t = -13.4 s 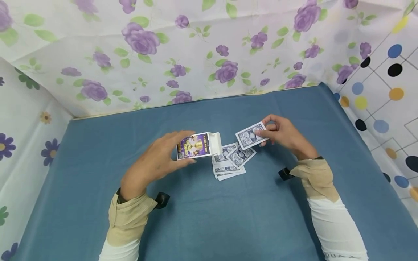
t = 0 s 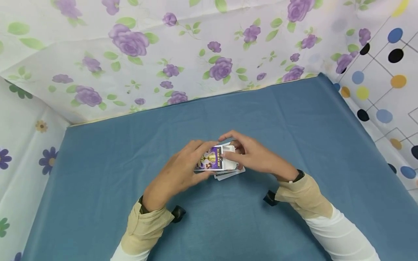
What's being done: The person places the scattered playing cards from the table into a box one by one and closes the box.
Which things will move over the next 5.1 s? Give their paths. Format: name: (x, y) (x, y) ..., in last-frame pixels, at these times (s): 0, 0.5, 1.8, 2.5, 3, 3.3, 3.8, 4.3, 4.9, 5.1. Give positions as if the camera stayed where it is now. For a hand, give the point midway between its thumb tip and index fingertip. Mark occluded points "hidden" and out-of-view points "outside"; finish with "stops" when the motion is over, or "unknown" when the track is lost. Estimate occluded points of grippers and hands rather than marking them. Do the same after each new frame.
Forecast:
purple playing card box: (208, 158) (200, 152) (198, 151) (198, 152) (196, 151) (197, 151) (197, 152) (197, 152) (199, 153) (200, 154)
blue-backed playing card: hidden (230, 150) (230, 151) (234, 126) (234, 133) (231, 139) (229, 147) (230, 147) (227, 149) (224, 152)
left hand: (212, 158) (205, 152) (202, 152) (203, 152) (202, 151) (201, 151) (202, 152) (203, 152) (205, 154) (205, 155)
right hand: (218, 147) (228, 135) (232, 145) (241, 128) (242, 126) (239, 133) (235, 140) (235, 140) (232, 141) (230, 143)

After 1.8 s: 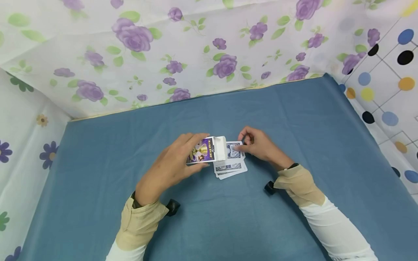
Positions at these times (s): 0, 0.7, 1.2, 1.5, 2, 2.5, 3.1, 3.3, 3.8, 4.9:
purple playing card box: (201, 150) (201, 151) (199, 150) (199, 150) (199, 150) (200, 150) (202, 152) (202, 153) (200, 151) (207, 156)
blue-backed playing card: (232, 150) (237, 125) (238, 132) (235, 138) (232, 147) (233, 147) (230, 149) (226, 151) (222, 149) (225, 155)
left hand: (205, 151) (205, 151) (204, 150) (204, 150) (205, 151) (205, 151) (207, 153) (207, 153) (206, 152) (211, 157)
right hand: (234, 144) (245, 127) (246, 126) (243, 132) (238, 140) (239, 140) (235, 140) (233, 143) (231, 141) (231, 154)

